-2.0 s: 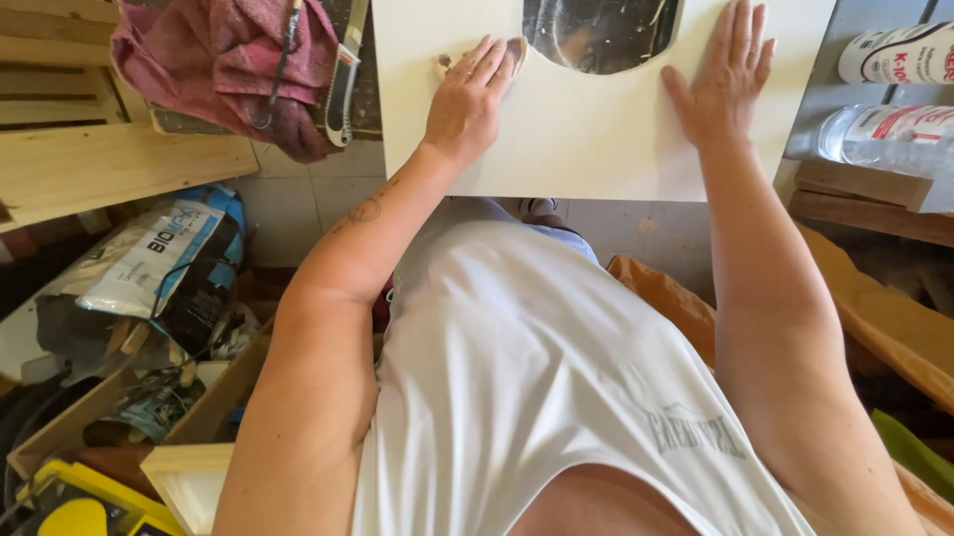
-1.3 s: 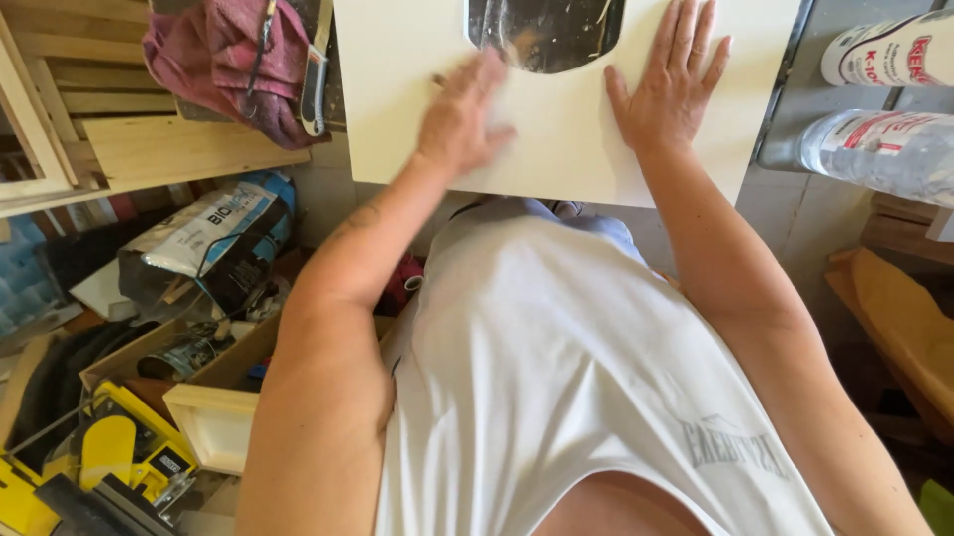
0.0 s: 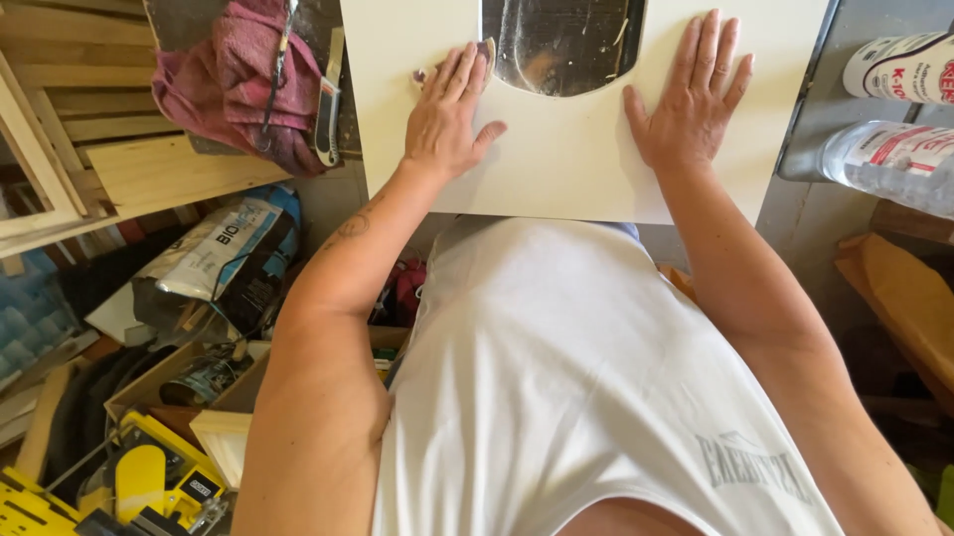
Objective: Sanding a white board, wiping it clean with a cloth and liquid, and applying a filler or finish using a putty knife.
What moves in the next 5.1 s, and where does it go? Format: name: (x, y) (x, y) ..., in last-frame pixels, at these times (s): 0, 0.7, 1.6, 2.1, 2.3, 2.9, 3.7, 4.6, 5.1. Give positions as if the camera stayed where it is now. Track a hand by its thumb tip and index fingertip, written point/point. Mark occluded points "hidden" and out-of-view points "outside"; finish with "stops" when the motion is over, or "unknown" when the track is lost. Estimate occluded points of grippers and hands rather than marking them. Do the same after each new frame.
round sandpaper disc: (456, 69) (450, 39) (456, 40) (459, 60) (501, 96) (535, 100) (535, 96) (547, 112) (599, 67)
left hand: (508, 120)/(481, 57) (514, 89)/(477, 19) (522, 112)/(494, 22) (523, 126)/(492, 46) (540, 173)/(535, 92) (579, 176)/(564, 88) (573, 178)/(573, 90) (582, 196)/(585, 113) (644, 145)/(654, 60)
right hand: (629, 81)/(697, 20) (627, 76)/(697, 13) (633, 74)/(702, 11) (632, 78)/(700, 16) (631, 76)/(700, 13) (626, 77)/(696, 15) (630, 80)/(696, 17) (683, 66)/(700, 16) (679, 61)/(696, 15)

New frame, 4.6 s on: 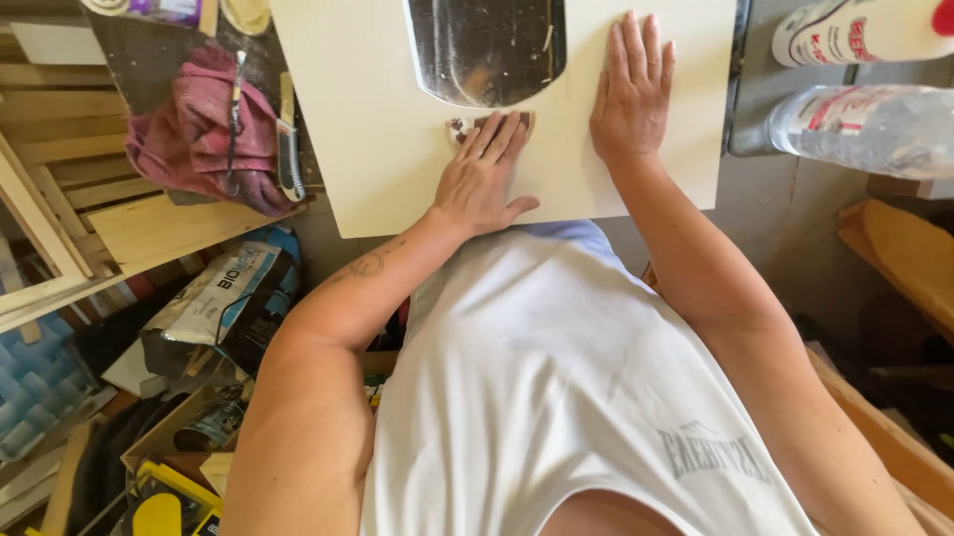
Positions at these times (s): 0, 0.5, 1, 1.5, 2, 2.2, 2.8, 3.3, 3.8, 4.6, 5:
round sandpaper disc: (489, 128) (532, 79) (534, 111) (536, 83) (531, 81) (535, 75) (534, 112) (490, 134) (530, 116) (536, 101) (541, 65)
left hand: (536, 203)/(524, 124) (590, 147)/(580, 66) (566, 176)/(570, 108) (576, 136)/(583, 74) (570, 136)/(574, 69) (575, 123)/(580, 63) (562, 167)/(571, 108) (510, 164)/(525, 127) (557, 175)/(566, 112) (590, 168)/(576, 90) (604, 128)/(581, 49)
right hand: (609, 67)/(615, 19) (606, 63)/(612, 19) (618, 61)/(611, 17) (615, 67)/(609, 21) (612, 58)/(608, 19) (613, 59)/(609, 18) (613, 64)/(609, 26) (553, 119)/(568, 53) (599, 114)/(702, 3) (622, 102)/outside (621, 95)/outside

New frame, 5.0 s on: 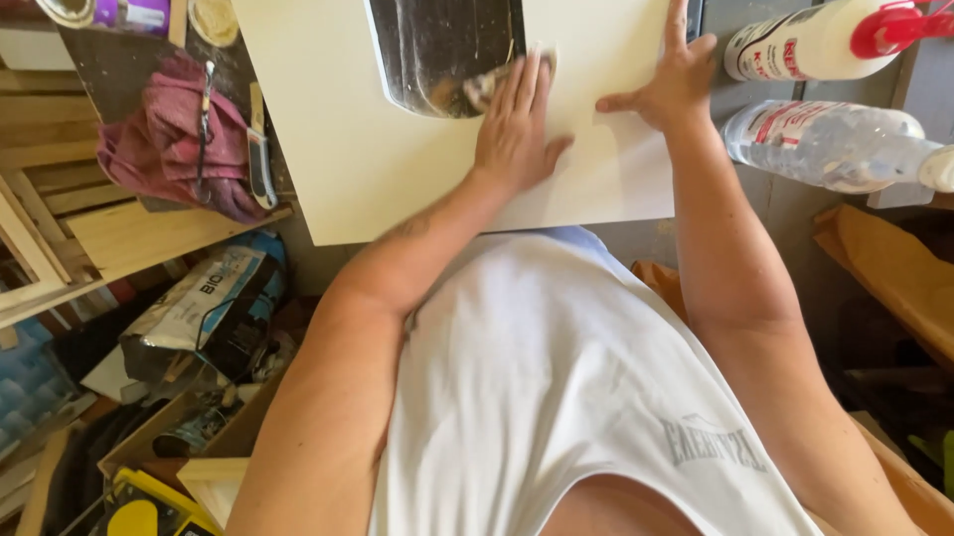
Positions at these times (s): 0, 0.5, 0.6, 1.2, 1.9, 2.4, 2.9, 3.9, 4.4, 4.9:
round sandpaper disc: (507, 79) (500, 96) (500, 130) (507, 83) (491, 100) (491, 122) (492, 117) (408, 168) (480, 126) (502, 97)
left hand: (571, 139)/(545, 64) (562, 165)/(535, 84) (556, 196)/(533, 123) (573, 152)/(544, 71) (577, 146)/(530, 72) (547, 185)/(534, 115) (553, 192)/(537, 116) (446, 184)/(443, 155) (539, 186)/(516, 110) (572, 165)/(540, 83)
right hand: (588, 107)/outside (591, 109)/outside (591, 110)/outside (588, 104)/outside (589, 108)/outside (590, 104)/outside (589, 108)/outside (495, 190)/(498, 116) (588, 93)/(668, 20) (607, 78)/(683, 38)

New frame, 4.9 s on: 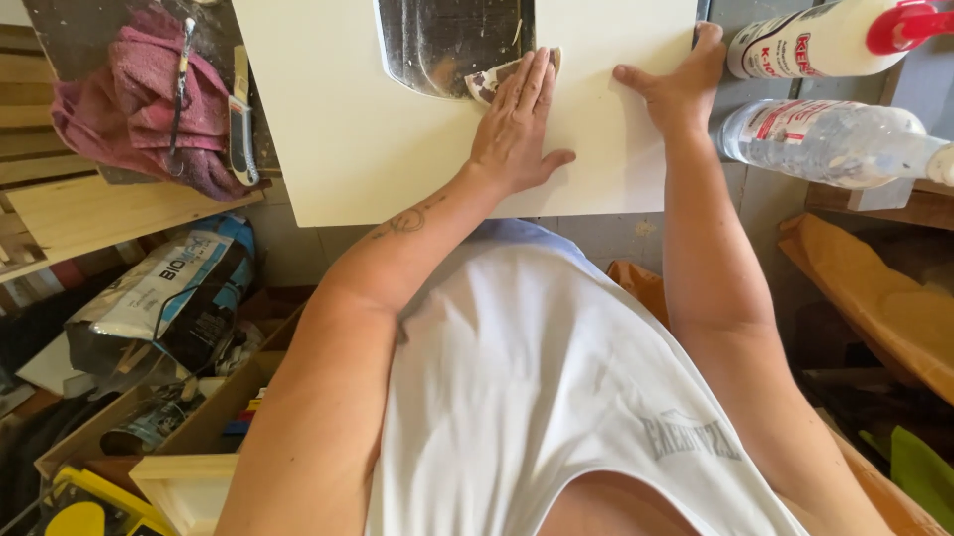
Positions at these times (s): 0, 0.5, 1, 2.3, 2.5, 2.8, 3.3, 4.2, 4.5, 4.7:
round sandpaper disc: (510, 77) (479, 125) (442, 113) (393, 130) (349, 89) (348, 87) (350, 50) outside outside outside
left hand: (575, 153)/(551, 65) (548, 194)/(514, 112) (513, 171)/(475, 89) (455, 195)/(428, 117) (416, 145)/(383, 71) (414, 156)/(386, 74) (405, 123)/(390, 43) outside outside outside
right hand: (614, 66)/(691, 31) (615, 68)/(692, 35) (616, 66)/(693, 35) (626, 68)/(701, 35) (590, 81)/(641, 37) (443, 146)/(439, 86) (434, 146)/(443, 94) (435, 141)/(454, 94) stops

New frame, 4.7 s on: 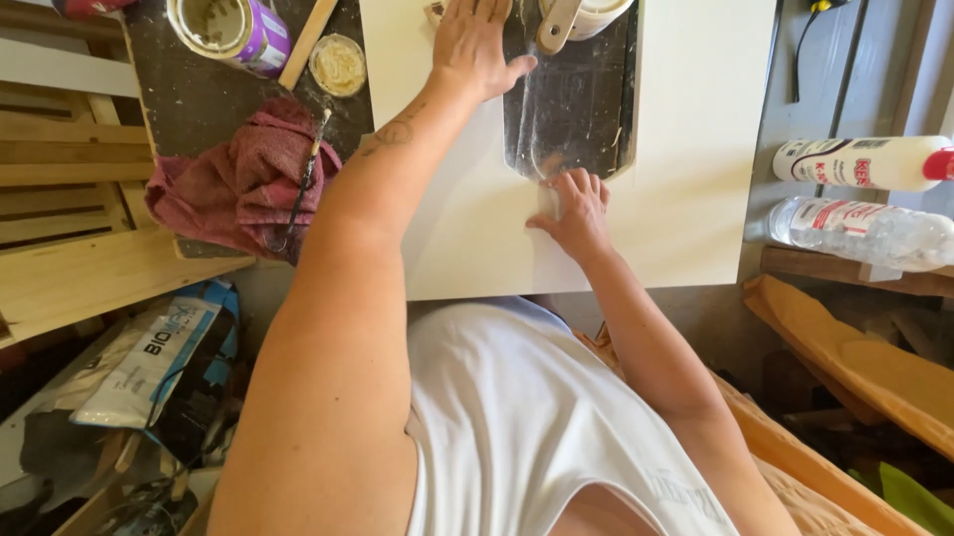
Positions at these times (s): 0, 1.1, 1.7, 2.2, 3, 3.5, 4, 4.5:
round sandpaper disc: (459, 10) (539, 198) (594, 198) (593, 203) (584, 193) (612, 200) (465, 245) (440, 269)
left hand: (541, 57)/outside (593, 260)/(576, 186) (640, 255)/(626, 187) (640, 258)/(621, 193) (588, 211)/(622, 170) (629, 235)/(658, 196) (481, 246)/(470, 224) (430, 254)/(427, 248)
right hand: (527, 223)/(548, 185) (690, 203)/(755, 179) (679, 200)/(738, 178) (671, 202)/(732, 180) (672, 201)/(731, 183) (670, 201)/(737, 179) (574, 265)/(579, 209) (524, 241)/(560, 182)

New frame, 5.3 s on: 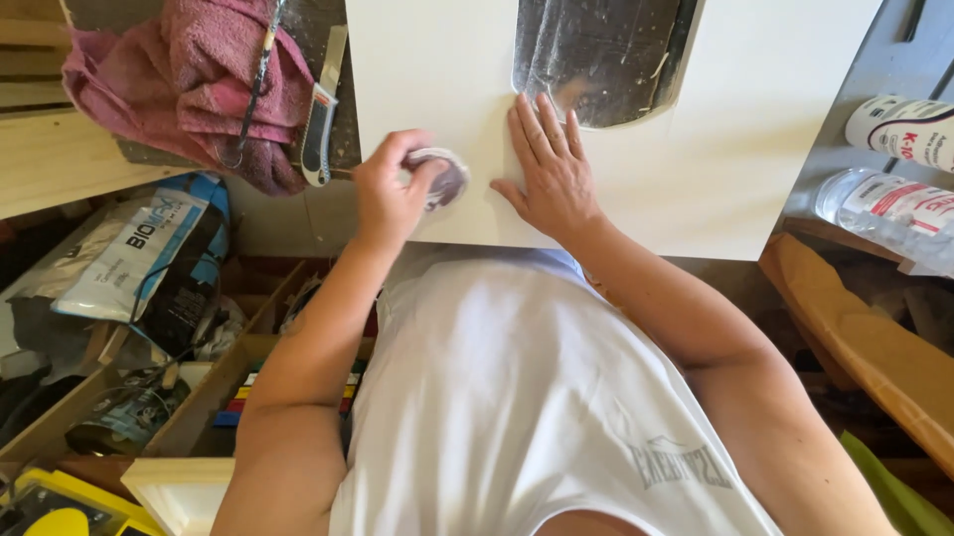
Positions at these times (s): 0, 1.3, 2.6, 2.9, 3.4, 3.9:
round sandpaper disc: (435, 177) (533, 144) (438, 188) (343, 162) (328, 133) (327, 167)
left hand: (443, 157)/(429, 140) (543, 218)/(543, 126) (435, 189)/(441, 170) (388, 170)/(365, 155) (362, 142)/(361, 129) (524, 207)/(488, 219)
right hand: (489, 181)/(512, 112) (556, 184)/(617, 120) (528, 198)/(560, 139) (482, 189)/(492, 147) (604, 204)/(626, 190) (709, 213)/(698, 221)

